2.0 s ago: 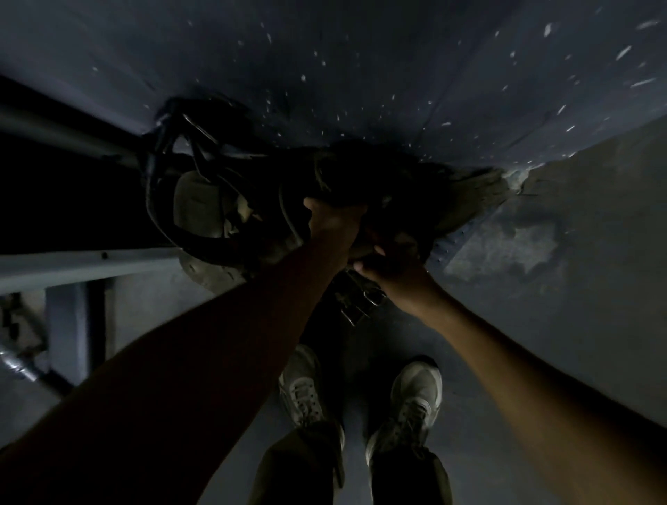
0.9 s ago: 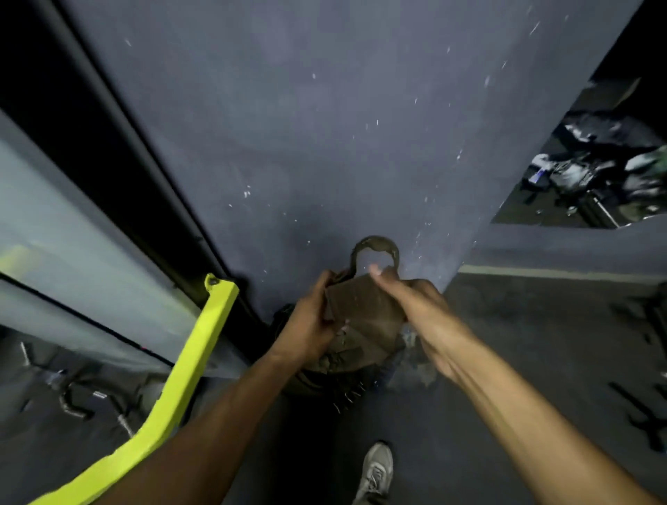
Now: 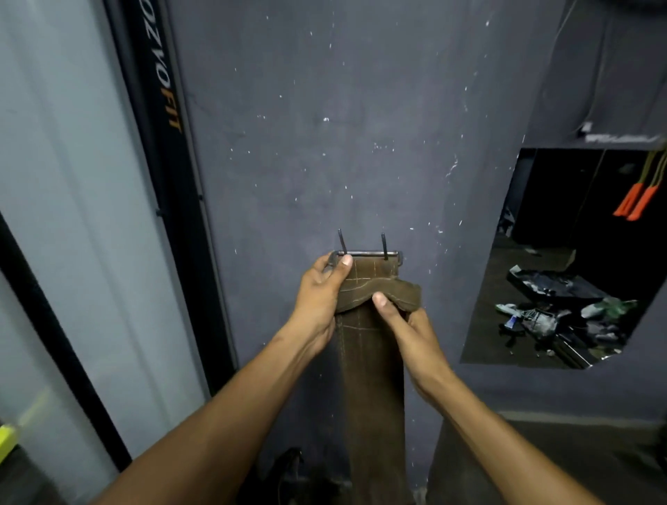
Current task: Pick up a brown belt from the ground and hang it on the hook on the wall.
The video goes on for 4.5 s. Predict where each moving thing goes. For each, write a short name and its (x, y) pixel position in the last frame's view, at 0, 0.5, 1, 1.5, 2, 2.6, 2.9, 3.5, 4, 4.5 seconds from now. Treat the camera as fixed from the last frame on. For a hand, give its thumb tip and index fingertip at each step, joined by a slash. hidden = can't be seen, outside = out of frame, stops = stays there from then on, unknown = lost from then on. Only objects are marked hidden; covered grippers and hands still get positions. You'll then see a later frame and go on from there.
brown leather belt: (372, 385) (356, 370) (349, 323) (369, 335) (363, 347) (357, 347) (366, 319) (413, 197) (421, 112) (432, 117)
left hand: (351, 260)/(349, 256) (350, 231)/(337, 191) (352, 327)/(354, 324) (364, 326)/(366, 319) (351, 190)/(360, 189) (354, 198)/(363, 195) (353, 175)/(334, 144) (424, 45)/outside outside outside
right hand: (375, 293)/(370, 278) (375, 245)/(370, 242) (391, 140)/(400, 147) (386, 132)/(396, 140) (387, 250)/(391, 234) (387, 233)/(389, 210) (388, 211)/(409, 162) (444, 63)/(489, 5) outside outside

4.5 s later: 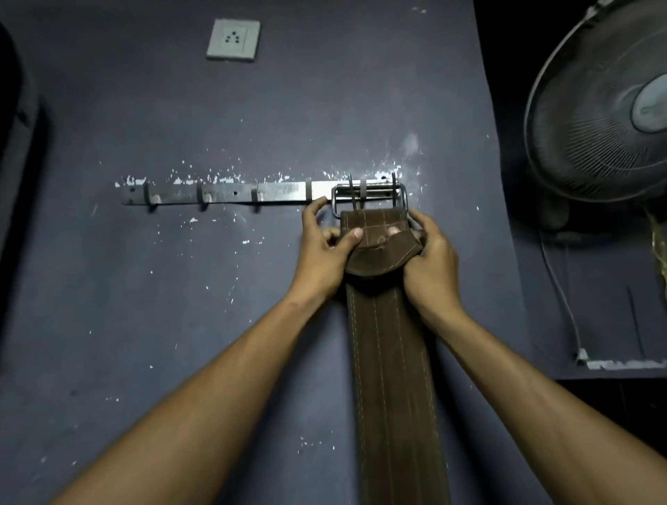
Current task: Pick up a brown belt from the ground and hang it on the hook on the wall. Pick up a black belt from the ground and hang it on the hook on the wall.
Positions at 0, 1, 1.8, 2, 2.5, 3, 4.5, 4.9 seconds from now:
brown leather belt: (392, 364) outside outside outside hidden hidden hidden hidden
left hand: (356, 233)/(332, 204) (357, 495)/(370, 492) outside outside outside unknown
right hand: (400, 243)/(406, 206) (398, 477)/(375, 504) outside outside outside unknown

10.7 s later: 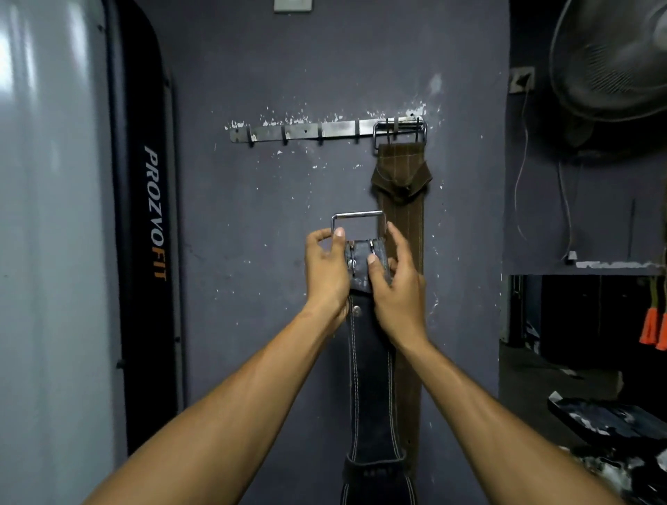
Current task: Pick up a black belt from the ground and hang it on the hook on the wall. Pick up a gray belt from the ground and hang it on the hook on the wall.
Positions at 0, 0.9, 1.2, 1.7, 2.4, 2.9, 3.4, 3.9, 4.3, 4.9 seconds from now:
black leather belt: (372, 385) (382, 263) (384, 280) (378, 304) (359, 344) (358, 384) (358, 401) (361, 388) stops
left hand: (340, 231)/(343, 233) (346, 160)/(343, 142) (350, 195)/(351, 204) (350, 257)/(358, 272) (347, 344)/(353, 336) (343, 481)/(350, 465) outside outside outside outside
right hand: (373, 257)/(389, 226) (361, 153)/(369, 139) (365, 194)/(362, 199) (362, 261)/(359, 275) (362, 346)/(362, 336) (355, 467)/(354, 448) outside outside outside outside

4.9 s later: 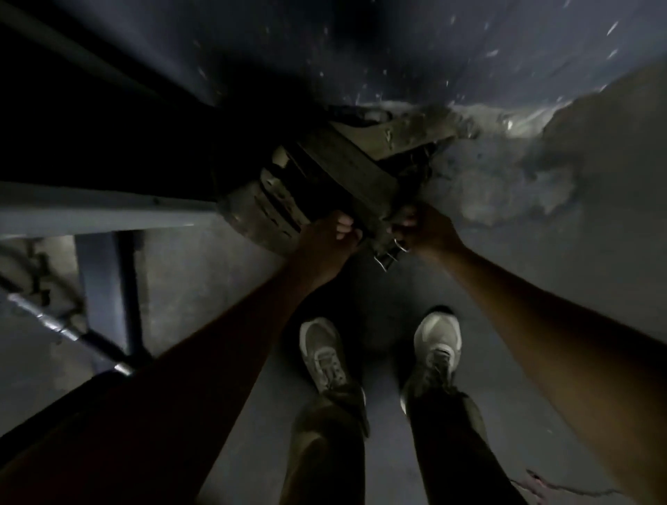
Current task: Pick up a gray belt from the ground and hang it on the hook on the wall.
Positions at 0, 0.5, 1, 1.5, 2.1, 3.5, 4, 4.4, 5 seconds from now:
gray-olive belt: (349, 169) (349, 169) (373, 162) (347, 164) (371, 175) hidden hidden hidden hidden
left hand: (357, 236)/(350, 229) (361, 227)/(357, 215) (393, 178)/(389, 168) (349, 253)/(348, 231) (395, 190)/(378, 149) unknown
right hand: (392, 234)/(401, 220) (365, 217)/(396, 179) (411, 200)/(417, 176) (368, 217)/(399, 175) (403, 223)/(421, 160) unknown

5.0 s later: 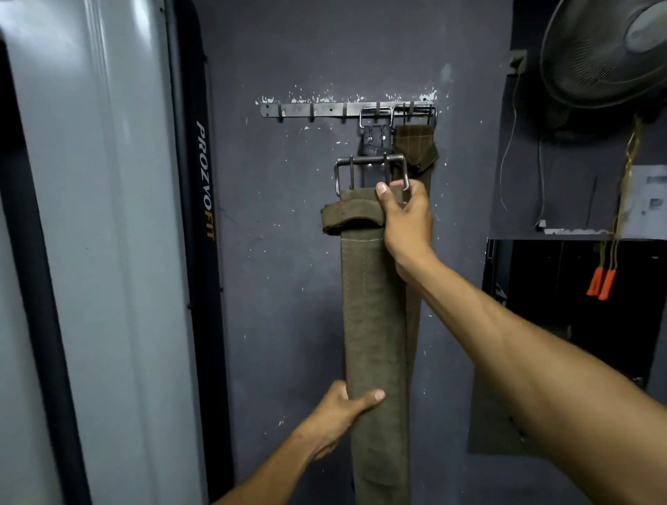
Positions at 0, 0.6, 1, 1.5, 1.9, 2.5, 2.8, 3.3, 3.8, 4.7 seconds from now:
gray-olive belt: (375, 349) (372, 381) (359, 386) (351, 371) (356, 363) (377, 329) (358, 275) (347, 214) (342, 222) (342, 269)
left hand: (391, 389)/(387, 384) (347, 251)/(363, 254) (341, 229)/(348, 236) (336, 196)/(342, 205) (337, 208)/(344, 217) (369, 209)/(352, 199) (336, 182)/(321, 164) (332, 125)/(331, 114) (330, 163)/(335, 176) (328, 265)/(341, 279)
right hand: (382, 184)/(387, 190) (377, 232)/(383, 233) (352, 313)/(352, 309) (339, 397)/(339, 380) (364, 317)/(361, 305) (386, 215)/(409, 192) (356, 176)/(374, 154) (350, 113)/(364, 102) (350, 171)/(364, 155) (349, 269)/(349, 274)

